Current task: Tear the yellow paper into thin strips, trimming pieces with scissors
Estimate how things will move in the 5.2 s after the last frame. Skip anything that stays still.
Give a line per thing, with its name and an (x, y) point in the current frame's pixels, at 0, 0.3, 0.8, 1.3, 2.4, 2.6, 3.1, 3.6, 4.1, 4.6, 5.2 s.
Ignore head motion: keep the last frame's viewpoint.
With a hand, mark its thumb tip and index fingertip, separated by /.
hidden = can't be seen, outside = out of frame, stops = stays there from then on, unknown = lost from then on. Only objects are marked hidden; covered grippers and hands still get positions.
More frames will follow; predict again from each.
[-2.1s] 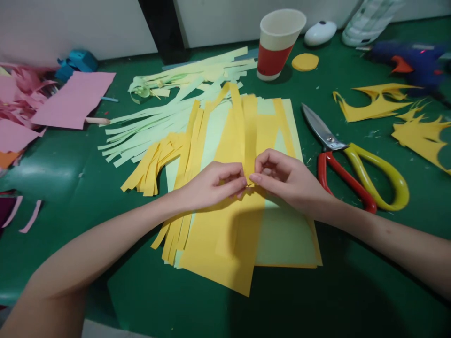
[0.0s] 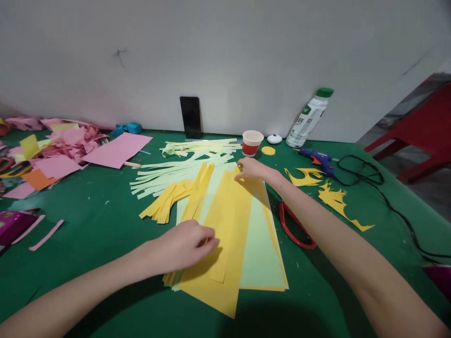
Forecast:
long yellow paper strip: (225, 225) (234, 209) (258, 164) (289, 170) (300, 199) (313, 243) (267, 239) (242, 242) (288, 187) (245, 247) (260, 188)
left hand: (221, 240)/(200, 255) (252, 252)/(238, 260) (264, 175)/(260, 148) (301, 182)/(300, 178) (336, 214)/(335, 206) (330, 210)/(333, 200) (339, 170)/(357, 210) (335, 183)/(310, 222) (320, 191)/(315, 217) (300, 181)/(307, 186) (310, 185)/(314, 188)
right hand: (234, 161)/(232, 159) (236, 164)/(234, 163) (271, 149)/(269, 157) (304, 167)/(299, 175) (336, 191)/(327, 204) (321, 181)/(328, 187) (323, 176)/(334, 182) (315, 173)/(329, 182) (305, 185)/(319, 189) (311, 181)/(325, 184) (301, 187)/(318, 200)

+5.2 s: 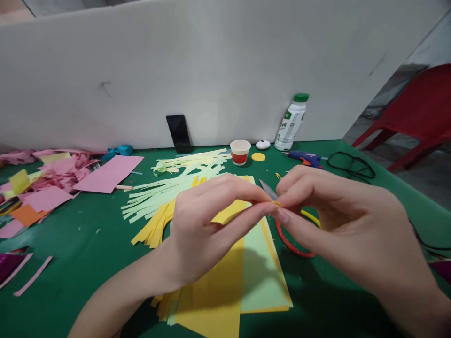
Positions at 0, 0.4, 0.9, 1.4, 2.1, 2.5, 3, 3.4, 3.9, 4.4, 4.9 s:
long yellow paper strip: (224, 217) (203, 286) (204, 286) (202, 258) (219, 247) (220, 239) (216, 236) (209, 239) (202, 255) (188, 257) (198, 242)
left hand: (274, 208)/(276, 213) (268, 203)/(268, 212) (267, 197)/(259, 212) (271, 194)/(274, 210) (267, 198)/(270, 215) (269, 199)/(271, 215) (265, 196)/(263, 211) (261, 210)/(255, 230) (256, 229)/(253, 251) (266, 243)/(263, 260) (254, 241)/(251, 248)
right hand: (268, 209)/(284, 223) (266, 209)/(272, 218) (263, 206)/(271, 220) (277, 180)/(287, 199) (303, 162)/(313, 179) (333, 148)/(344, 162) (329, 148)/(334, 162) (290, 172)/(280, 171) (264, 222)/(262, 233) (273, 239)/(276, 245) (306, 231)/(315, 233)

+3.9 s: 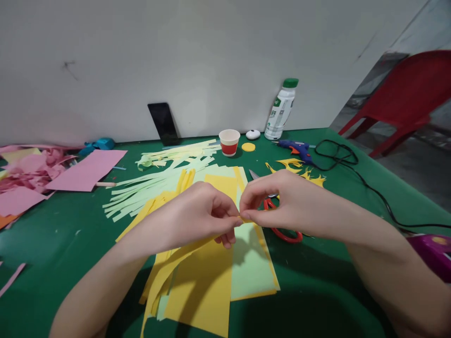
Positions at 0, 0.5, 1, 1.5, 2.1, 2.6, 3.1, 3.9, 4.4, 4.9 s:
long yellow paper strip: (182, 253) (165, 257) (176, 240) (173, 244) (161, 253) (171, 233) (237, 225) (249, 213) (244, 216) (241, 218)
left hand: (241, 221)/(237, 244) (251, 235)/(247, 253) (237, 235)/(233, 241) (232, 222)/(229, 234) (231, 225)/(227, 243) (224, 211)/(217, 224) (248, 233)/(238, 246) (247, 221)/(243, 238) (241, 237)/(234, 241) (235, 238)/(235, 237)
right hand: (248, 213)/(247, 225) (258, 230)/(261, 236) (292, 220)/(300, 221) (264, 193)/(259, 198) (260, 215)/(263, 222) (282, 176)/(283, 181) (250, 223)/(264, 248) (289, 206)/(306, 235) (289, 206)/(303, 234) (288, 209)/(295, 232)

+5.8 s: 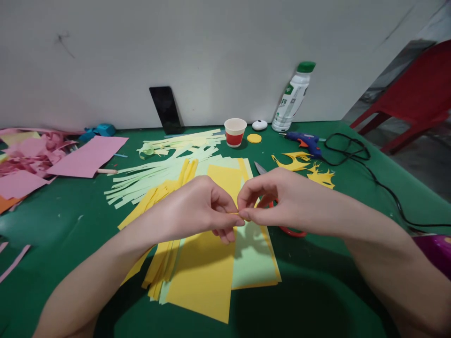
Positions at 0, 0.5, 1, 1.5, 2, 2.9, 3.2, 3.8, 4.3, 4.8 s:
long yellow paper strip: (238, 214) (245, 216) (229, 207) (231, 213) (222, 200) (226, 199) (228, 197) (220, 186) (219, 181) (241, 213)
left hand: (244, 224)/(235, 241) (243, 227)/(234, 243) (225, 222)/(219, 230) (233, 221)/(228, 237) (214, 210)/(204, 223) (229, 205)/(215, 228) (225, 198)/(217, 220) (209, 193)/(206, 209) (213, 191)/(202, 212) (244, 219)/(237, 237)
right hand: (246, 215)/(245, 224) (262, 218)/(268, 225) (274, 193)/(271, 198) (243, 212)/(244, 221) (289, 199)/(302, 208) (233, 198)/(227, 208) (239, 195)/(231, 207) (275, 171)/(276, 177) (305, 151)/(303, 157) (253, 209)/(253, 228)

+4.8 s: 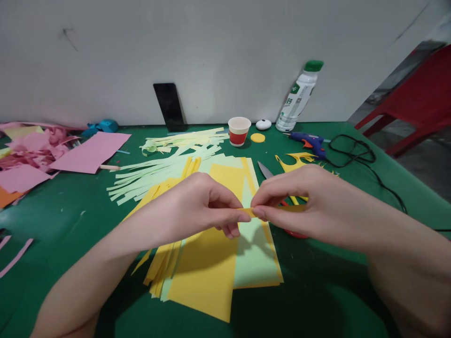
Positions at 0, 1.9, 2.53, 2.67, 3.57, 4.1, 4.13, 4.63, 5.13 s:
long yellow paper strip: (248, 212) (252, 201) (250, 214) (250, 215) (238, 191) (239, 209) (240, 210) (241, 200) (235, 181)
left hand: (251, 219)/(243, 236) (247, 213)/(244, 220) (250, 220)/(243, 235) (251, 220)/(243, 238) (222, 202)/(215, 215) (241, 214)/(229, 236) (241, 215)/(229, 235) (214, 206)/(204, 221) (203, 192)/(192, 205)

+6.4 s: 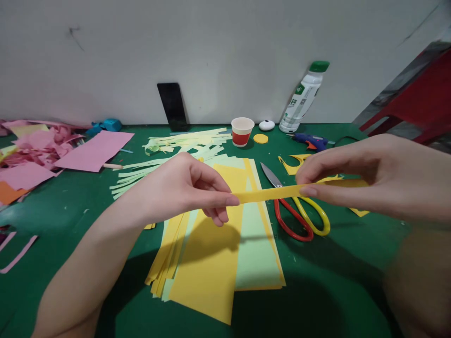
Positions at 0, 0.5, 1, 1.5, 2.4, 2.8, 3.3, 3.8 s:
long yellow paper strip: (261, 194) (262, 193) (263, 193) (247, 209) (267, 192) (230, 208) (252, 210) (272, 192)
left hand: (239, 207)/(235, 214) (237, 203)/(233, 210) (238, 202)/(234, 209) (246, 218)/(245, 224) (206, 203)/(203, 210) (231, 213)/(224, 227) (226, 211)/(218, 224) (205, 195)/(193, 206)

